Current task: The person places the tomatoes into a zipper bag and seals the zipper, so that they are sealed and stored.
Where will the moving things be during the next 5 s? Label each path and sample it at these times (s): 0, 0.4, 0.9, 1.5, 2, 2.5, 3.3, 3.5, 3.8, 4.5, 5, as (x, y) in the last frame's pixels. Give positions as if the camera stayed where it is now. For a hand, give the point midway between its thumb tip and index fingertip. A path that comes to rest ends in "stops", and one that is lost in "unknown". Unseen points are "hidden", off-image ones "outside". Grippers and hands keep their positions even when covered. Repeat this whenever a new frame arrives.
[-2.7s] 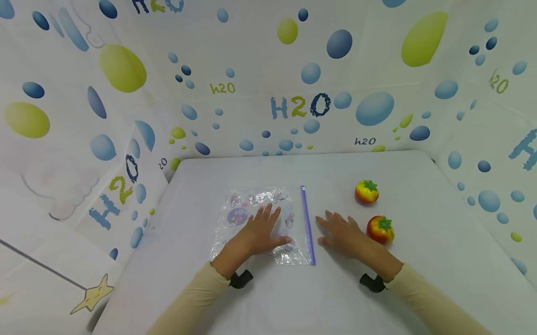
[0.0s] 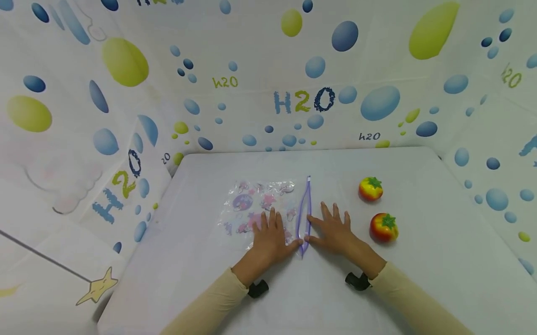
left hand: (283, 226) (277, 226) (269, 229) (267, 233) stops
right hand: (300, 228) (300, 228) (299, 227) (299, 226) (328, 208) (376, 213) (386, 228) (386, 229) (385, 231) (384, 231) (378, 227)

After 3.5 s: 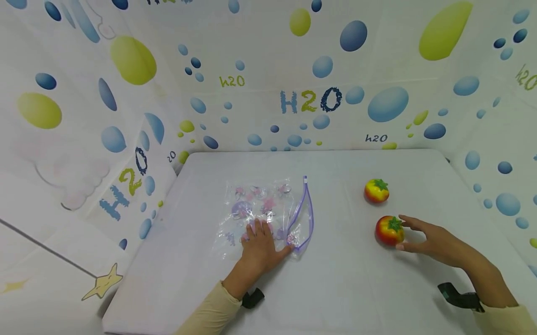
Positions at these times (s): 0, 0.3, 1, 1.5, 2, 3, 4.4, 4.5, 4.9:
red and yellow toy tomato: (389, 231) (390, 231) (389, 230) (385, 227) (362, 223) (325, 216) (300, 214) (299, 214) (295, 212)
right hand: (392, 232) (391, 234) (390, 234) (383, 230) (361, 226) (323, 217) (296, 215) stops

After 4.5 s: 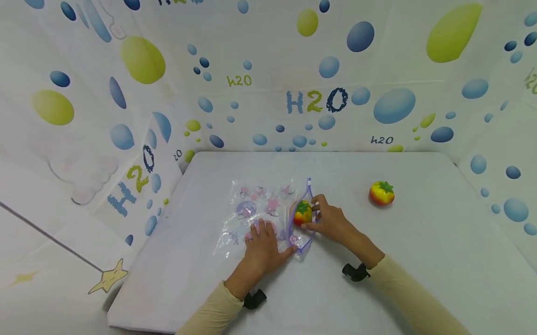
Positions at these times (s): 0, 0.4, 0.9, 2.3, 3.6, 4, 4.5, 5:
red and yellow toy tomato: (303, 214) (300, 212) (294, 210) (273, 197) stops
right hand: (300, 216) (298, 218) (296, 214) (284, 209) (318, 198) (352, 183) (380, 185) (382, 191)

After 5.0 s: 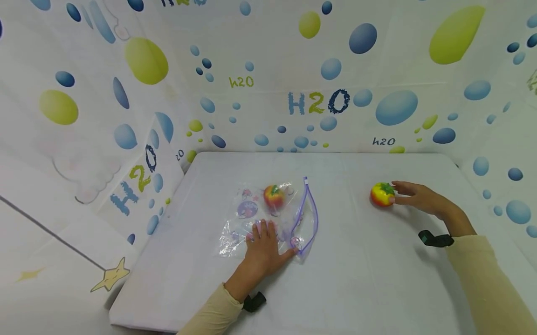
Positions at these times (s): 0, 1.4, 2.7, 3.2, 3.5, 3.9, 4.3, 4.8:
mostly yellow toy tomato: (382, 195) (373, 195) (322, 213) (312, 216) (308, 217) (305, 216) (298, 213) (293, 208)
right hand: (384, 192) (375, 194) (321, 212) (310, 214) (306, 215) (304, 215) (301, 215) (296, 216)

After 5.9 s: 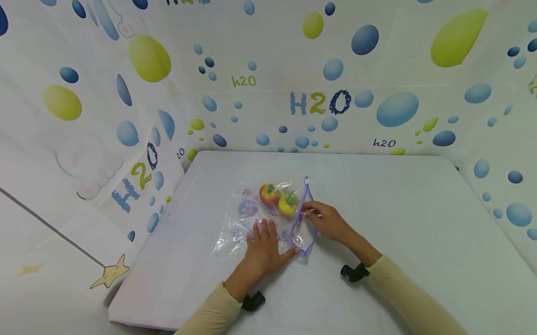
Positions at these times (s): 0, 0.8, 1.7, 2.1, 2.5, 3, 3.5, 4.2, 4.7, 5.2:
clear zipper bag with purple seal: (267, 218) (269, 221) (275, 223) (282, 226) (286, 233) (287, 239) (290, 241) (288, 239) (290, 239) (293, 241)
red and yellow toy tomato: (270, 195) (270, 195) (272, 199) (270, 204) (267, 214) (266, 222) (266, 222) (264, 223) (265, 225) (269, 227)
mostly yellow toy tomato: (289, 206) (289, 206) (293, 208) (295, 209) (293, 211) (291, 212) (290, 212) (287, 212) (288, 211) (292, 216)
left hand: (277, 235) (274, 228) (278, 236) (285, 251) (297, 263) (302, 249) (260, 187) (254, 195) stops
right hand: (297, 211) (312, 230) (317, 259) (328, 249) (334, 234) (333, 220) (332, 211) (326, 211) (329, 208) (333, 207)

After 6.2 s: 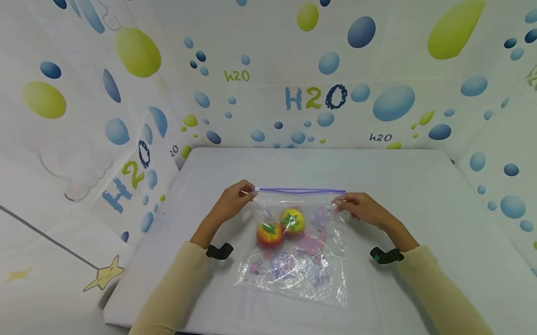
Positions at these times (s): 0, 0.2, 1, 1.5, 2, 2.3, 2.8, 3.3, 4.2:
right hand: (330, 205) (331, 204) (278, 186) (249, 192) (248, 195) (249, 197) (254, 197) (253, 193) (265, 195)

